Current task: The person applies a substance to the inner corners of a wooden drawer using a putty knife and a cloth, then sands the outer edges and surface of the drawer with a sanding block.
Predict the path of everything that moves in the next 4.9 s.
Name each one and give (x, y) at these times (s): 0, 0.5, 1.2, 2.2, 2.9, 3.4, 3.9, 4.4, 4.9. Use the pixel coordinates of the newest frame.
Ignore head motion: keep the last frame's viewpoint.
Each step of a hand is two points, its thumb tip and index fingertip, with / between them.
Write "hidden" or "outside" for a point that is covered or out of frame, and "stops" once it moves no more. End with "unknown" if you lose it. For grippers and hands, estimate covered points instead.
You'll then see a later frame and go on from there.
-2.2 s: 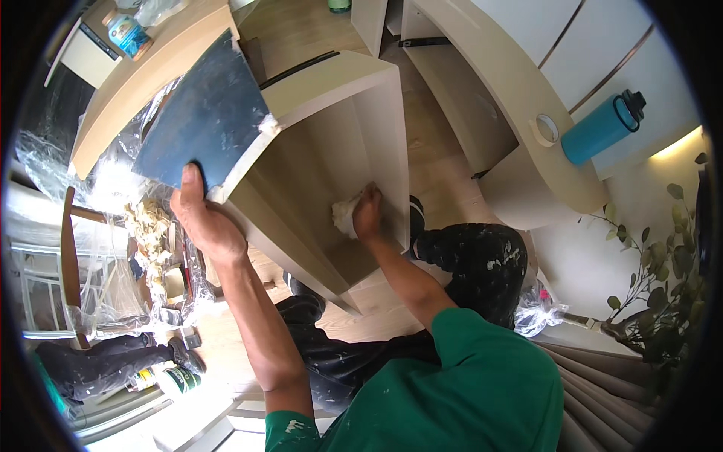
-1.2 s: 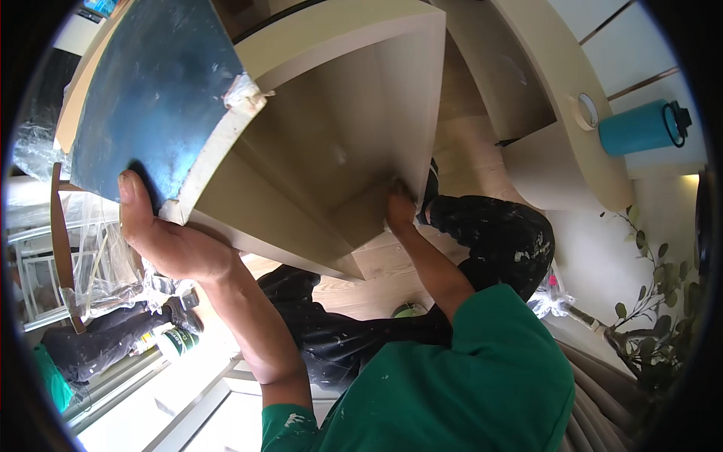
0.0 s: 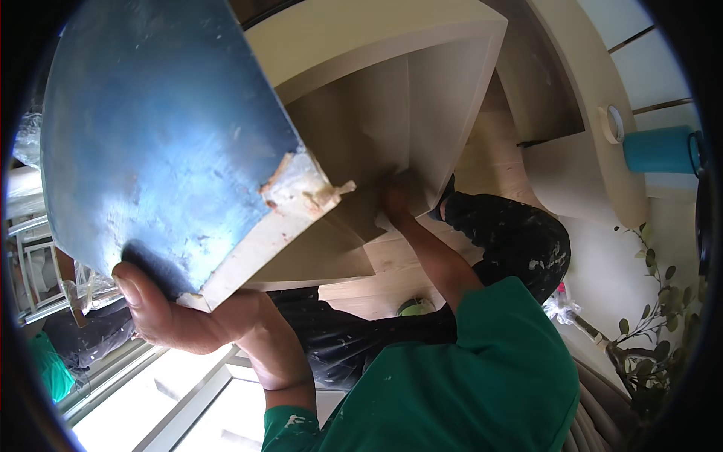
wide dark metal putty scraper: (169, 153) (190, 158) (210, 170) (103, 312) (126, 338) (122, 302) (158, 373) (139, 385) (135, 392)
small white cloth: (407, 194) (413, 197) (451, 219) (414, 208) (403, 220) (395, 213) (396, 217) (400, 212) (402, 214)
left hand: (164, 274)/(104, 271) (182, 262)/(106, 264) (228, 250)/(134, 258) (172, 372)/(205, 327) (182, 389)/(210, 342) (161, 357)/(195, 307) (193, 392)/(233, 347) (206, 393)/(243, 351) (192, 383)/(221, 353)
right hand: (391, 193)/(394, 181) (382, 202)/(381, 199) (418, 216)/(420, 211) (387, 194)/(384, 186) (369, 227)/(364, 227) (363, 216)/(359, 212) (361, 204)/(357, 202) (364, 209)/(357, 203) (369, 203)/(364, 194)

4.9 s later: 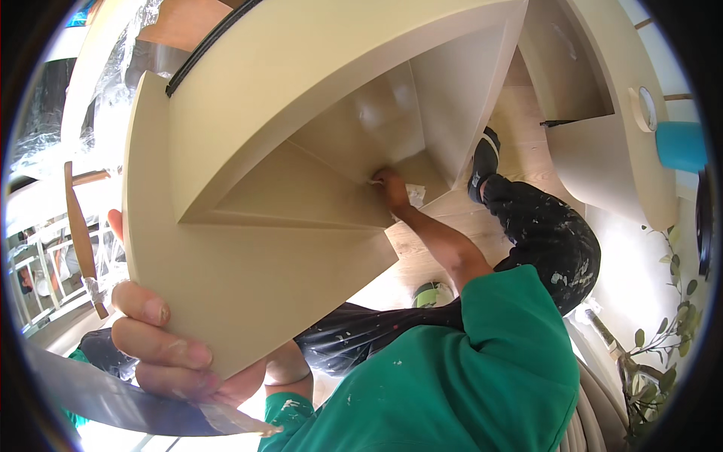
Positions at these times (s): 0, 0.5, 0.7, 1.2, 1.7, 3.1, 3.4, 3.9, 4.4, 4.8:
wide dark metal putty scraper: (130, 405) (127, 418) (125, 421) (138, 419) (137, 417) (188, 197) (189, 194) (175, 201) (177, 198) (151, 181)
small white cloth: (415, 195) (415, 202) (410, 198) (408, 199) (409, 195) (426, 213) (394, 227) (440, 201) (445, 185) (453, 190)
left hand: (175, 396)/(197, 371) (183, 400)/(213, 385) (203, 402)/(228, 400) (189, 404)/(209, 384) (175, 394)/(207, 373) (224, 314)/(200, 299) (213, 296)/(179, 288) (212, 300)/(157, 305) (206, 295)/(160, 301) (166, 287)/(130, 261)
right hand: (379, 185)/(374, 176) (379, 188)/(379, 183) (370, 195)/(369, 190) (371, 190)/(367, 187) (369, 193)/(365, 187) (422, 185)/(422, 181) (402, 201)/(404, 193) (406, 186)/(406, 179) (412, 182)/(409, 176) (422, 174)/(422, 166)

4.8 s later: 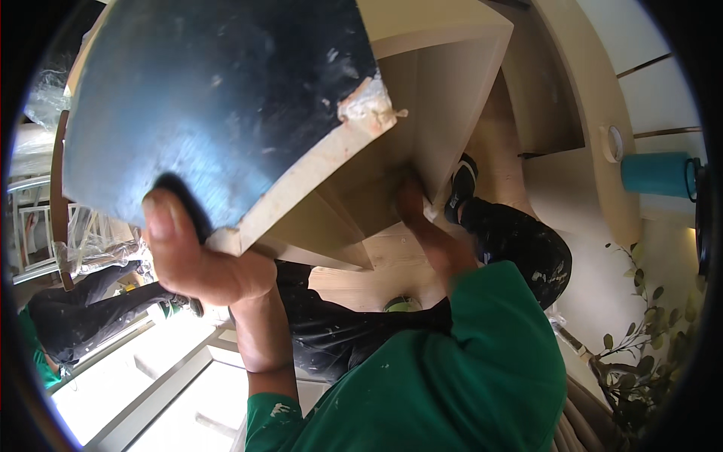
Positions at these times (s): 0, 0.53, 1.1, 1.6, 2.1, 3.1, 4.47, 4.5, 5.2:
wide dark metal putty scraper: (220, 113) (241, 105) (261, 105) (264, 134) (262, 134) (224, 143) (183, 121) (194, 112) (159, 172)
small white cloth: (429, 209) (438, 204) (439, 210) (422, 235) (380, 249) (368, 250) hidden hidden (414, 205)
left hand: (201, 229)/(158, 195) (190, 190)/(169, 140) (201, 192)/(172, 140) (178, 220)/(148, 177) (172, 212)/(137, 180) (191, 218)/(158, 162) (210, 236)/(131, 236) (203, 236)/(131, 236) (185, 292)/(138, 275)
right hand: (402, 192)/(402, 185) (404, 182)/(408, 174) (394, 201)/(394, 196) (395, 231)/(394, 222) (389, 237)/(388, 226) (378, 244)/(374, 230) (375, 182)/(382, 178) (369, 185)/(376, 180) (393, 179)/(406, 170)

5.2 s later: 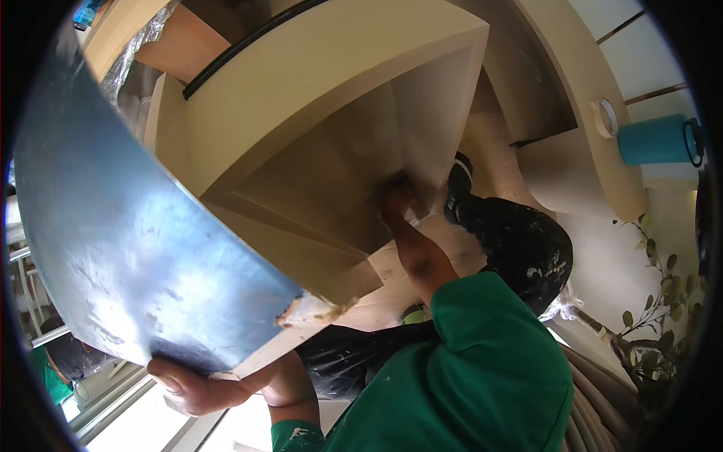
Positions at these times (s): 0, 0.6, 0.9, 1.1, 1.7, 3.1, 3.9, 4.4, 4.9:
wide dark metal putty scraper: (141, 249) (157, 176) (120, 211) (114, 198) (128, 203) (155, 206) (167, 223) (135, 228) (148, 240)
small white cloth: (411, 212) (425, 187) hidden hidden hidden hidden hidden hidden hidden
left hand: (183, 347)/(143, 337) (165, 225)/(178, 191) (135, 234)/(193, 263) (156, 242)/(209, 251) (165, 255)/(215, 274) (189, 258)/(212, 270) (200, 287)/(232, 293) (164, 278)/(211, 281) (175, 311)/(225, 305)
right hand: (386, 191)/(398, 179) (395, 190)/(394, 181) (419, 206)/(417, 198) (417, 191)/(416, 183) (413, 185)/(413, 179) (408, 186)/(407, 181) (404, 177)/(403, 173) (418, 188)/(417, 184) (404, 171)/(405, 167)

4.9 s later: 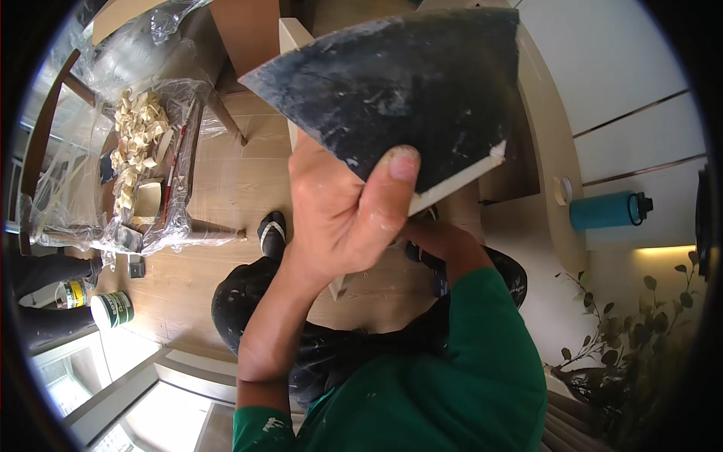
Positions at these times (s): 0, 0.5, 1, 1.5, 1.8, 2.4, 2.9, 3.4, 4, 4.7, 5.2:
wide dark metal putty scraper: (407, 96) (404, 103) (339, 97) (260, 111) (247, 105) (364, 108) (363, 91) (299, 49) (277, 62) (347, 145) (240, 132)
small white cloth: hidden (435, 166) (355, 246) (357, 245) (366, 249) (410, 260) (375, 233) (386, 244) (379, 239) (363, 238) (371, 246)
left hand: (396, 151)/(385, 185) (382, 146)/(394, 114) (292, 175)/(266, 109) (293, 177)/(240, 83) (271, 237)/(139, 162) (325, 181)/(283, 107) (329, 140)/(334, 92) (222, 109)/(229, 68) (261, 156)/(220, 82) (361, 213)/(346, 178) (236, 206)/(224, 117)
right hand: (384, 203)/(384, 200) (404, 174)/(401, 166) (364, 232)/(366, 228) (339, 223)/(346, 214) (336, 238)/(336, 232) (379, 256)/(378, 255) (373, 232)/(373, 226) (351, 244)/(352, 234) (361, 219)/(364, 216) (326, 237)/(323, 238) (335, 254)/(330, 251)

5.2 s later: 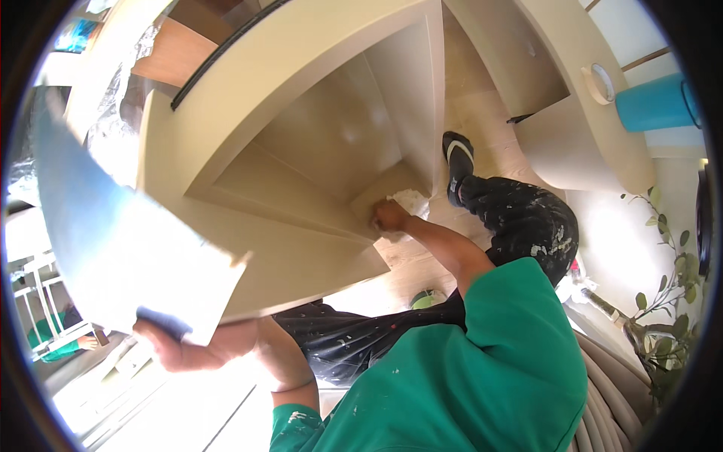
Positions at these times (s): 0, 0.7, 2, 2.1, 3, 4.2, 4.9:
wide dark metal putty scraper: (130, 254) (144, 155) hidden hidden hidden hidden (365, 158)
small white cloth: (410, 207) (405, 233) stops
left hand: (135, 321)/(128, 237) (154, 216)/(179, 177) (145, 334)/(180, 296) (148, 342)/(181, 304) (156, 352)/(182, 322) (174, 327)/(198, 292) (180, 401)/(208, 252)
right hand: (377, 224)/(372, 222) (149, 133)/(197, 3) (356, 194)/(356, 193) (355, 195)/(356, 195) (359, 197)/(360, 199) (365, 195)/(366, 194) (402, 116)/(371, 94)

